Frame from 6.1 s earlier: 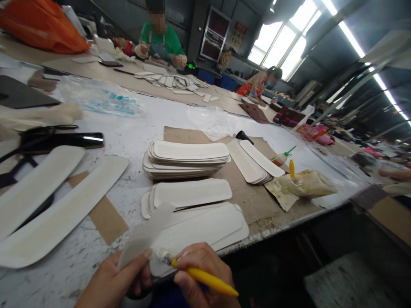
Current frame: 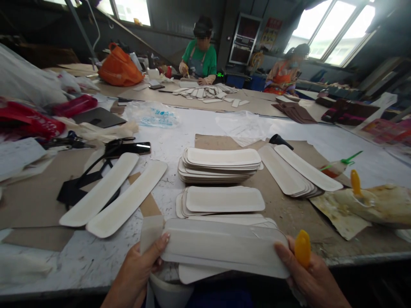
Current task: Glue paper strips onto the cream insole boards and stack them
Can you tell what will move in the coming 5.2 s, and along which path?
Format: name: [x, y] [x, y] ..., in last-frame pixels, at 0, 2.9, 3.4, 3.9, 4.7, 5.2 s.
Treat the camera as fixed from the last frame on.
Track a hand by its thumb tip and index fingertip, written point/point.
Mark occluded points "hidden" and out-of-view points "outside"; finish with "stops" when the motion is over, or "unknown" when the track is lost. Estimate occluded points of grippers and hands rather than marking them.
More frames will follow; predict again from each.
yellow-handled glue brush: [302, 255] [288, 263] [289, 208] [292, 181] [257, 155] [317, 170]
bunch of translucent paper strips: [152, 240] [154, 235] [158, 199] [170, 176] [178, 169] [159, 244]
cream insole board: [225, 246] [219, 257] [221, 208] [225, 186] [221, 158] [224, 157]
translucent paper strip: [225, 249] [219, 258] [221, 210] [225, 187] [221, 159] [224, 158]
left hand: [170, 233]/[170, 238] [173, 227]/[172, 223] [178, 197]/[170, 213] [189, 173]/[172, 195] [191, 153]/[185, 157] [176, 221]/[158, 236]
right hand: [275, 243]/[281, 265] [267, 252]/[264, 277] [272, 200]/[271, 218] [273, 174]/[276, 186] [262, 156]/[260, 155] [313, 155]/[283, 169]

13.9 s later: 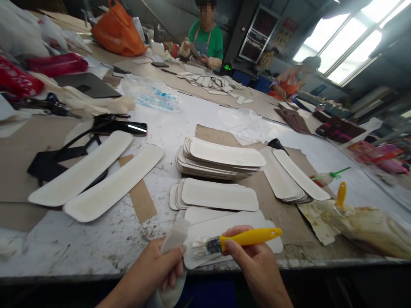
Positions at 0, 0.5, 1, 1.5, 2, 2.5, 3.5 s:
yellow-handled glue brush: [239, 240] [286, 229] [267, 238] [199, 240] [209, 240] [215, 240] [274, 251]
bunch of translucent paper strips: [172, 252] [169, 253] [164, 254] [159, 254] [161, 254] [161, 259] [140, 266]
translucent paper strip: hidden hidden hidden hidden [189, 237] [194, 234] [259, 279]
right hand: [226, 238]/[227, 237] [272, 222]/[272, 226] [256, 229]/[248, 232] [177, 248]/[183, 255] [183, 246]/[189, 248] [190, 246]/[195, 255] [248, 253]/[254, 266]

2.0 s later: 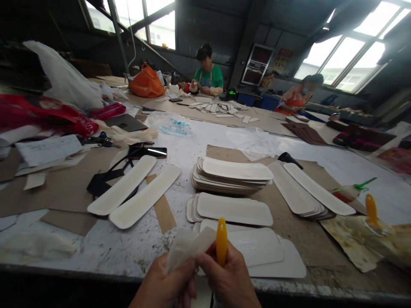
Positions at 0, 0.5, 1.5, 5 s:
yellow-handled glue brush: [222, 246] [227, 245] [285, 259] [299, 237]
bunch of translucent paper strips: [182, 254] [183, 256] [164, 268] hidden
cream insole board: [247, 247] [247, 247] [247, 247] [229, 241]
translucent paper strip: [204, 242] [209, 239] [272, 288] [228, 243]
left hand: [200, 254]/[194, 282] [207, 260]/[200, 280] [180, 266]/[177, 285] unknown
right hand: [200, 248]/[204, 254] [205, 248]/[210, 260] [259, 259]/[267, 276] [282, 226]/[283, 244]

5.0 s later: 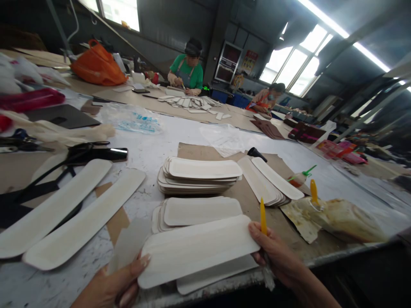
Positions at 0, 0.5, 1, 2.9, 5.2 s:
yellow-handled glue brush: [264, 231] [253, 165] [262, 217] [246, 274] [238, 268]
bunch of translucent paper strips: hidden [154, 176] [153, 258] [167, 267] hidden
cream insole board: [199, 250] [208, 166] stops
translucent paper strip: [199, 252] [208, 166] stops
right hand: [250, 223]/[251, 239] [242, 160]/[246, 168] [248, 210]/[241, 225] [222, 264]/[220, 260] [220, 263]/[217, 267]

